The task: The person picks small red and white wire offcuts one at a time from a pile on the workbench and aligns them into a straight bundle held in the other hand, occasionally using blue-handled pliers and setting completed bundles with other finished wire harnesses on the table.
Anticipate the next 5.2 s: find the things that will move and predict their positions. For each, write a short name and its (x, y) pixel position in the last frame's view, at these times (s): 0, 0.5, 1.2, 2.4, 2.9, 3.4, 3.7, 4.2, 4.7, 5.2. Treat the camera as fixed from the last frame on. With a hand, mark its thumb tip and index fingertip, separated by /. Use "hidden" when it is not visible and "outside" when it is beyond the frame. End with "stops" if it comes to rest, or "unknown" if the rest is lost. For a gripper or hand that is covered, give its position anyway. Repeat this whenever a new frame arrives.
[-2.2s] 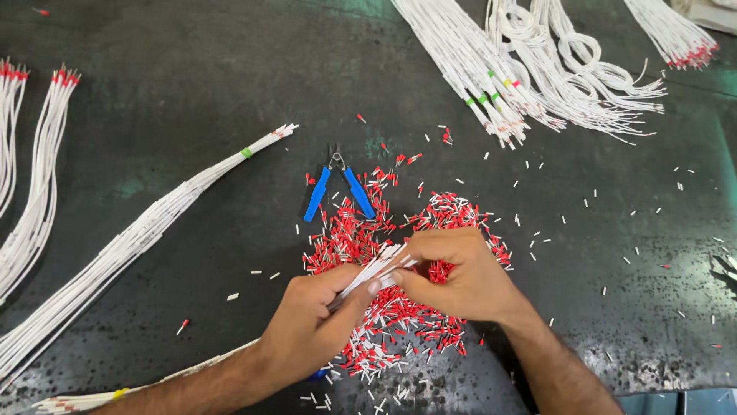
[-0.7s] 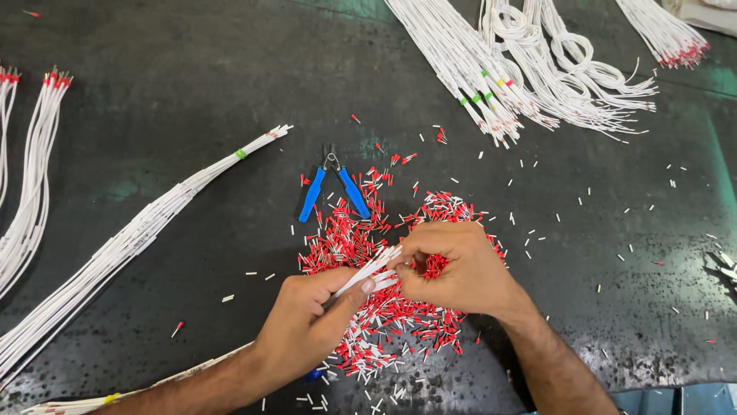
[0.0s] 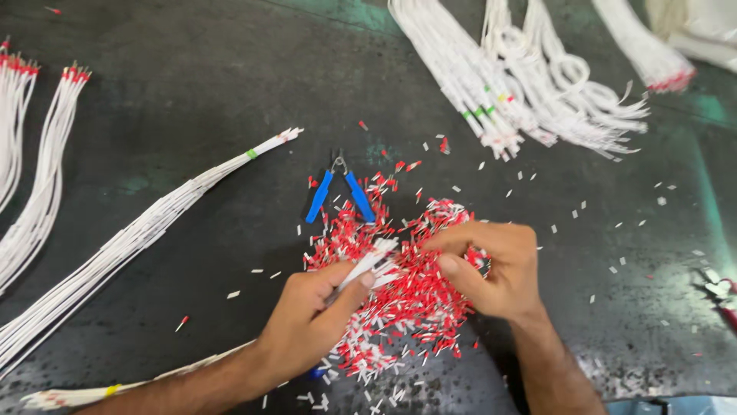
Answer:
white wire bundle with yellow tape: (357, 272) (371, 285) (378, 298) (378, 296) (374, 286) (380, 297) (383, 293) (376, 289) (384, 303) (359, 276)
left hand: (367, 282)/(374, 294) (371, 295)/(379, 300) (373, 307)/(383, 310) (375, 310)/(380, 314) (375, 296)/(371, 318) (382, 310)/(374, 326) (387, 308)/(379, 325) (379, 298)/(369, 322) (386, 312)/(372, 327) (356, 286)/(365, 301)
right hand: (452, 254)/(441, 241) (411, 278)/(399, 269) (464, 222)/(482, 224) (447, 228)/(447, 226) (416, 276)/(408, 238) (414, 282)/(418, 277) (431, 250)/(446, 251) (432, 277)/(425, 247) (436, 271)/(441, 268) (411, 274)/(399, 244)

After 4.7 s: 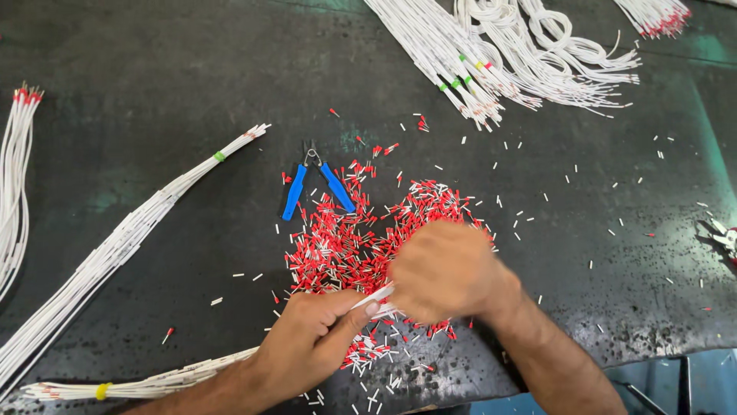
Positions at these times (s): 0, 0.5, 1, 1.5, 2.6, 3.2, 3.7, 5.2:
white wire bundle with yellow tape: (366, 302) (336, 278) (334, 244) (332, 254) stops
small red ferrule: hidden hidden hidden hidden (391, 216) (383, 223) (376, 222) (389, 210)
left hand: (368, 311)/(357, 327) (333, 289)/(345, 303) (334, 256)/(352, 257) (338, 268)/(347, 254) (340, 268)/(348, 256) (335, 266)/(343, 254) (332, 262)/(339, 254) (337, 268)/(339, 264)
right hand: (413, 265)/(417, 262) (391, 270)/(375, 241) (387, 260)/(389, 246) (396, 215)/(389, 197) (404, 214)/(393, 203) (397, 224)/(389, 211) (389, 228)/(395, 201) (402, 214)/(394, 199)

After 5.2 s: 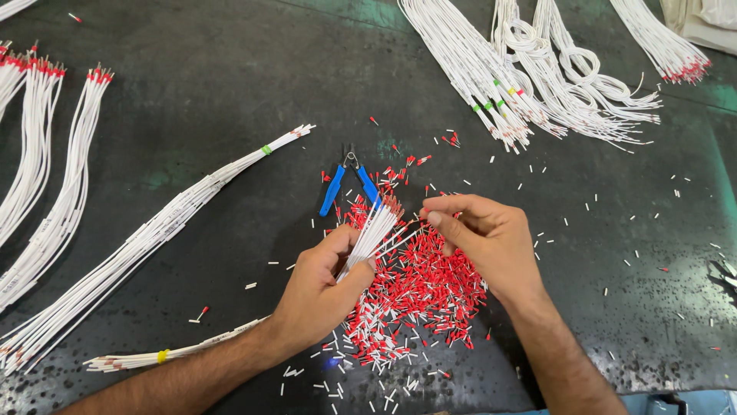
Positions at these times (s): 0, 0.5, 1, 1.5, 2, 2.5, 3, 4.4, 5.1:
white wire bundle with yellow tape: (363, 250) (362, 250) (362, 249) (362, 248) (363, 247) (362, 250) (362, 250) (357, 245) (318, 255)
small red ferrule: (424, 213) (423, 215) (419, 222) (424, 221) (419, 219) (417, 219) (418, 221) (406, 232) hidden
left hand: (371, 263)/(372, 260) (369, 263)/(372, 261) (369, 262)/(371, 260) (371, 261)/(374, 257) (372, 259)/(373, 257) (372, 262)/(373, 259) (372, 263)/(373, 258) (366, 258)/(368, 254) (328, 264)/(334, 271)
right hand: (437, 218)/(429, 204) (441, 218)/(436, 213) (439, 217)/(435, 213) (440, 218)/(437, 212) (435, 222)/(435, 214) (430, 223)/(430, 214) (434, 218)/(433, 212) (418, 234)/(417, 217) (399, 274)/(398, 265)

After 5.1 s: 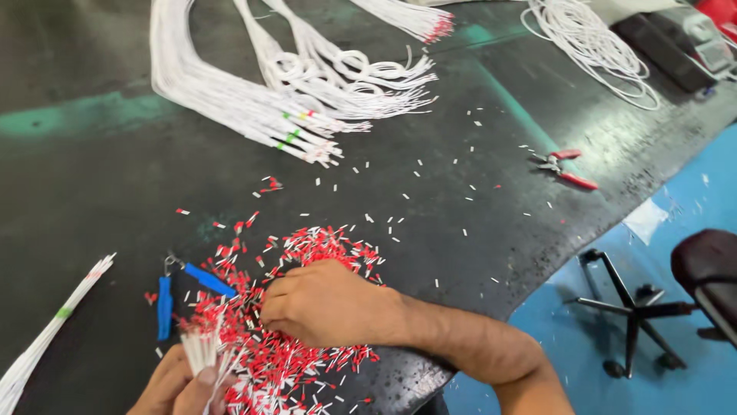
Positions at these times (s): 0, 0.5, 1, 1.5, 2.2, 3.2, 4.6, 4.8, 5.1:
white wire bundle with yellow tape: (201, 360) (203, 355) (202, 352) (202, 356) (222, 343) (220, 339) stops
left hand: (219, 360)/(229, 362) (229, 346)/(228, 321) (225, 352)/(215, 331) (221, 363)/(216, 336) (237, 357)/(234, 345) (237, 351)/(234, 339) stops
right hand: (275, 333)/(271, 325) (263, 312)/(248, 302) (261, 292)/(242, 284) (256, 280)/(244, 275) (273, 274)/(264, 268) (274, 286)/(265, 278) (272, 282)/(263, 271) stops

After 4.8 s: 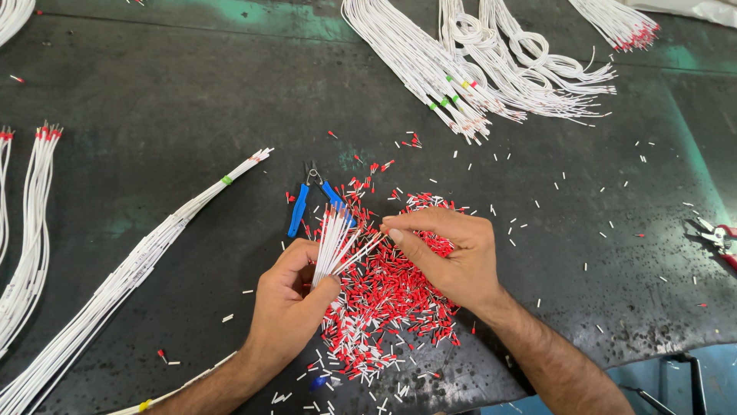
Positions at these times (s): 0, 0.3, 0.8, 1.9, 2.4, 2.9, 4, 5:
white wire bundle with yellow tape: (327, 263) (327, 263) (327, 260) (322, 259) (319, 264) (328, 264) (326, 258) (341, 250)
right hand: (397, 234)/(391, 221) (397, 234)/(391, 221) (397, 230)/(391, 217) (396, 230)/(385, 221) (376, 247)/(378, 218) (381, 261)/(380, 247) (401, 229)/(394, 218) (380, 269)/(382, 257)

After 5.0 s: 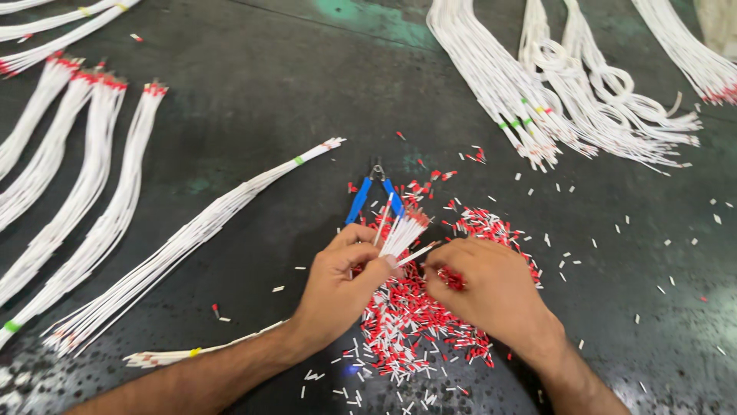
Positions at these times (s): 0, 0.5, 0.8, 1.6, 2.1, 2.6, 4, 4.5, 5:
white wire bundle with yellow tape: (393, 248) (389, 249) (385, 253) (384, 255) (392, 255) (389, 254) (394, 257) (390, 261) (388, 262)
small red ferrule: hidden hidden (446, 231) (434, 245) hidden hidden hidden hidden hidden
left hand: (391, 266)/(397, 270) (391, 268)/(402, 250) (391, 269)/(394, 257) stops
right hand: (428, 275)/(432, 264) (454, 240)/(451, 228) (457, 236)/(453, 222) (449, 245)/(441, 234) (418, 285)/(414, 265) (432, 271)/(430, 255) (449, 245)/(443, 223) (462, 230)/(454, 213) (463, 237)/(456, 223)

